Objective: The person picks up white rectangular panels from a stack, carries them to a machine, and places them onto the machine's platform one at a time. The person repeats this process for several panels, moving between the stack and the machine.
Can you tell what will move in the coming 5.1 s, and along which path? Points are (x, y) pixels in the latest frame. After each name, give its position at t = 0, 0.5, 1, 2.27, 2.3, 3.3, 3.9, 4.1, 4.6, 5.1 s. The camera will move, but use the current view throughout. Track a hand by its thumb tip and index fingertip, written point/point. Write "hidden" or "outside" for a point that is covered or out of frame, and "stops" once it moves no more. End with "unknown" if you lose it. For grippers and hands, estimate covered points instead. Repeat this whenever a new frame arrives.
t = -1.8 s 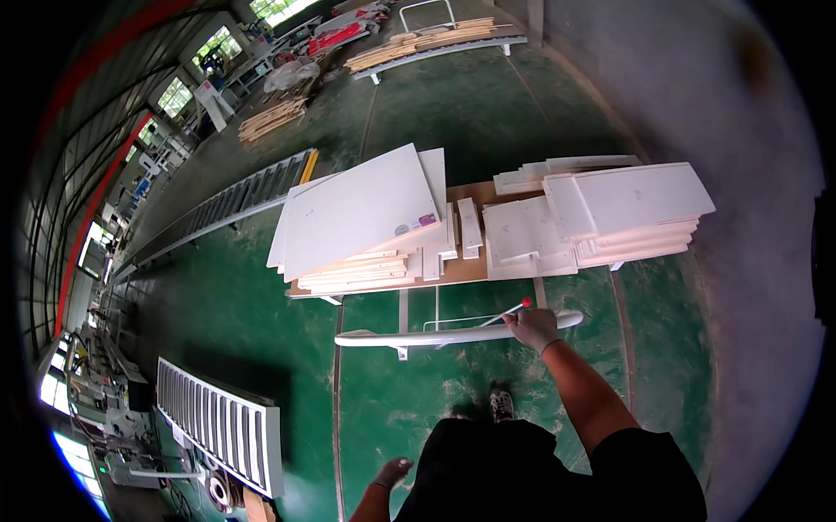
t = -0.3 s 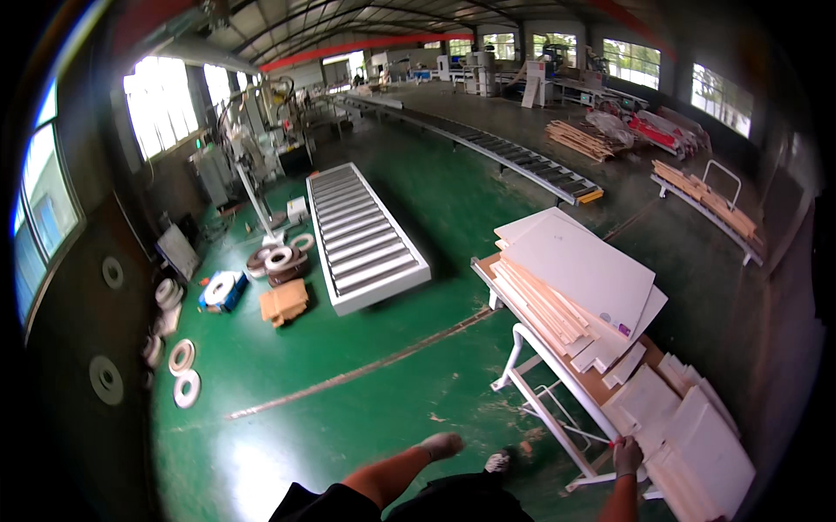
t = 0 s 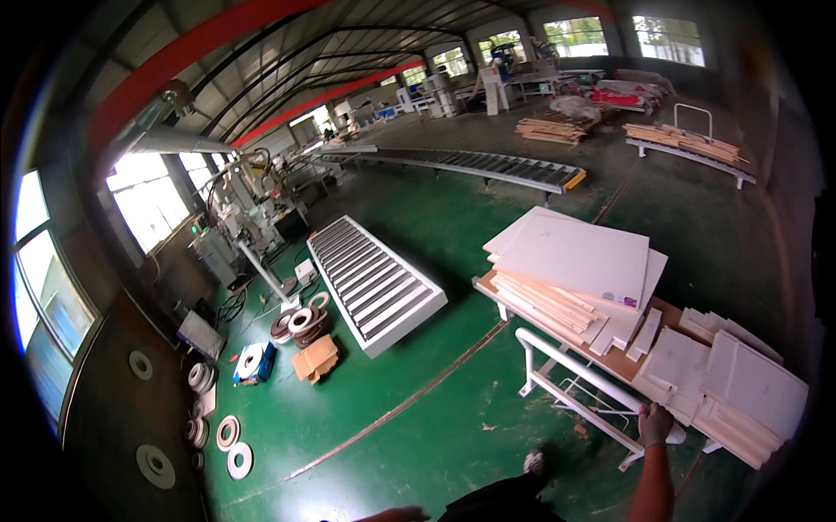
roller transfer cart with white handle: (601, 376) (603, 371) (605, 392) (601, 416) (601, 418) (586, 428) (587, 435) stops
left hand: (436, 513)/(429, 511) (456, 476)/(454, 469) (400, 495)/(396, 498) (550, 366)/(547, 367) (550, 366)/(546, 367) (535, 380)/(528, 380) (545, 390)/(534, 392) (545, 391)/(532, 391) (530, 393)/(518, 390) unknown
right hand: (642, 412)/(649, 415) (659, 407)/(669, 416) (660, 424)/(675, 424) (669, 427)/(672, 421) (668, 427)/(672, 422) (658, 437)/(669, 439) (667, 450)/(673, 456) (667, 453)/(669, 459) (665, 412)/(657, 427) (661, 428)/(663, 433)

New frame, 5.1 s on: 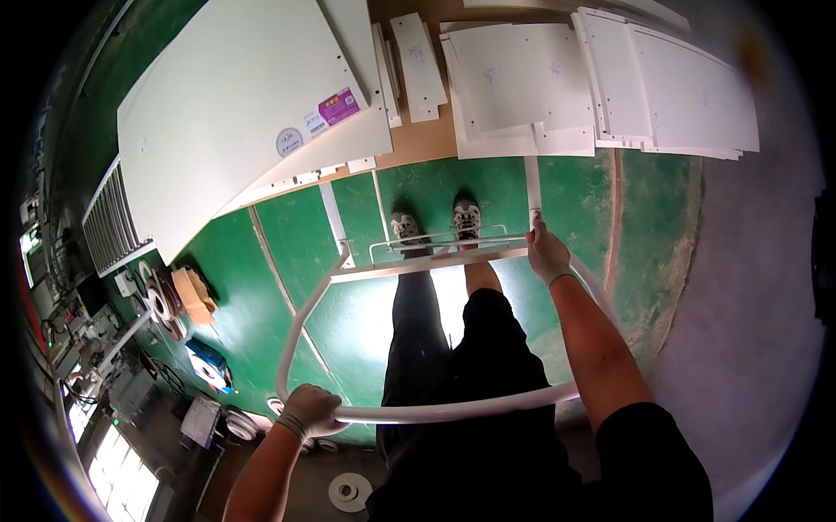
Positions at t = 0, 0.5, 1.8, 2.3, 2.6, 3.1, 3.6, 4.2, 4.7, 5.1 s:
stack of white panels on a brown base board: (398, 85) (398, 85) (398, 85) (301, 100) (303, 95) (278, 109) (294, 123) (296, 117) (279, 113) (261, 126)
cart lever with red knob: (529, 238) (380, 300) (320, 298) stops
right hand: (530, 232)/(537, 231) (384, 305)/(390, 298) (229, 322)/(227, 312) (214, 216)/(199, 201) (205, 207)/(191, 188) (172, 165)/(163, 143) (157, 171)/(157, 139) (155, 172)/(152, 140) (150, 184)/(147, 153) (140, 191)/(143, 160)

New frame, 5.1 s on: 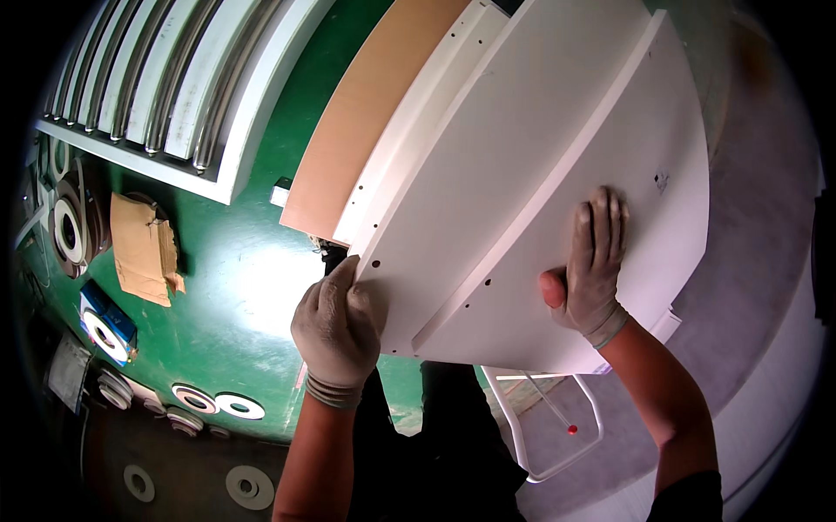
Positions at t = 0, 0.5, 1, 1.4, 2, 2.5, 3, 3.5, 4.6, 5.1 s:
stack of white panels on a brown base board: (522, 196) (498, 144) (464, 153) (506, 177) (470, 61) outside hidden (129, 36) (338, 98) (281, 121)
left hand: (356, 286)/(351, 261) (257, 262)/(269, 243) (156, 226)/(158, 196) (326, 235)/(270, 165) (214, 206)/(164, 143) (138, 175)/(104, 123) unknown
right hand: (542, 277)/(581, 204) (483, 248)/(530, 163) (386, 187)/(417, 91) (391, 265)/(378, 226) (529, 289)/(567, 242) (451, 253)/(498, 198) (294, 177)/(335, 101) (90, 111)/(88, 60) (498, 320)/(498, 314) (475, 337)/(474, 334)

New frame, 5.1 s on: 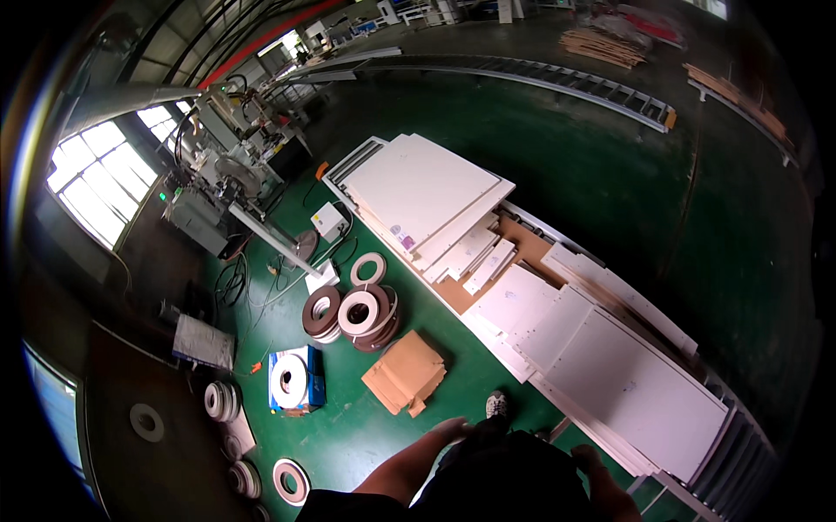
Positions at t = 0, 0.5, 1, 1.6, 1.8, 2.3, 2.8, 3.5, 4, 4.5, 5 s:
stack of white panels on a brown base board: (516, 287) (531, 302) (523, 304) (532, 309) (531, 308) (544, 302) (544, 307) (553, 309) (535, 324) stops
left hand: (472, 429)/(465, 427) (503, 438)/(495, 432) (588, 398)/(583, 366) (573, 395)/(568, 361) (569, 391)/(563, 358) (552, 376)/(548, 339) (546, 368)/(548, 335) (579, 403)/(580, 368) (575, 407)/(577, 371) (563, 416)/(568, 380) (549, 403)/(544, 389)
right hand: (573, 455)/(572, 456) (609, 437)/(613, 434) (612, 433)/(626, 428) (601, 421)/(616, 411) (600, 420)/(608, 415) (590, 406)/(593, 401) (583, 403)/(590, 399) (600, 452)/(602, 449) (604, 454)/(607, 452) (589, 458)/(591, 459) (569, 479)/(573, 476)

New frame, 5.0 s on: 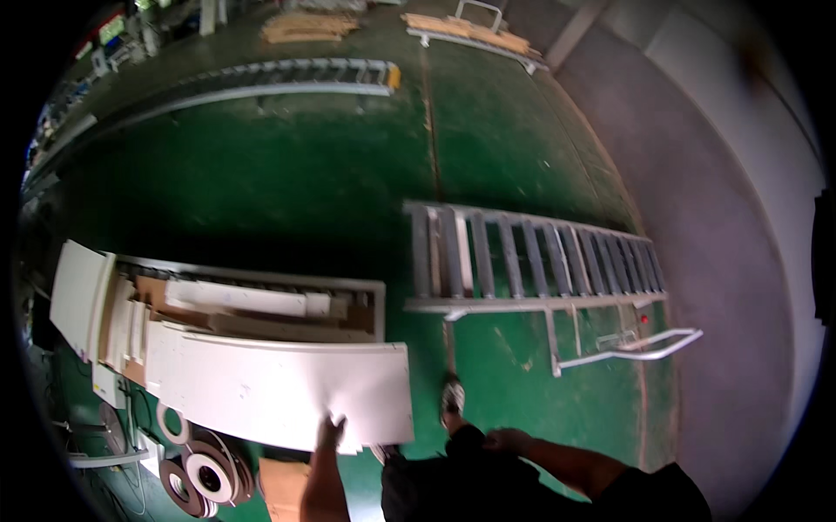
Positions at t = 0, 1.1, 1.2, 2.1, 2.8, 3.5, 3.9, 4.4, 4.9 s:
left hand: (346, 418)/(329, 412) (348, 481)/(336, 488) (359, 462)/(351, 473) (305, 296)/(308, 309) (191, 205)/(190, 215) (182, 250)/(189, 258) (104, 218)/(105, 227) (108, 233)/(112, 242) (81, 261)/(84, 266)
right hand: (483, 450)/(488, 442) (494, 379)/(498, 380) (492, 365)/(496, 369) (383, 204)/(391, 207) (305, 180)/(312, 182) (162, 164)/(164, 166) (189, 178)/(191, 179) (120, 192)/(122, 193) (91, 223)/(94, 225)

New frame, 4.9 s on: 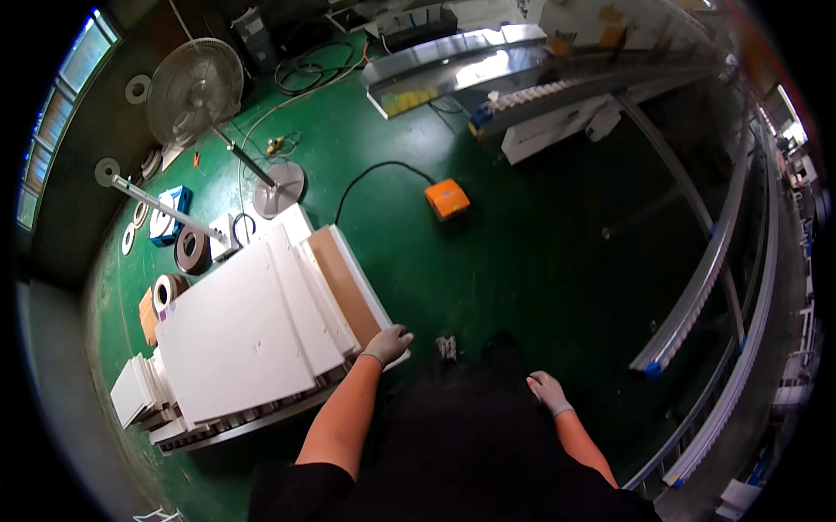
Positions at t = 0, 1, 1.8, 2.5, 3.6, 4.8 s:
left hand: (410, 334)/(403, 332) (418, 277)/(409, 285) (325, 309)/(302, 325) (333, 327)/(304, 313) (347, 322)/(309, 316) (342, 319)/(313, 314)
right hand: (529, 379)/(529, 378) (495, 104)/(506, 112) (514, 100)/(524, 109) (532, 98)/(543, 107) (522, 109)/(533, 114) (501, 113)/(518, 121)

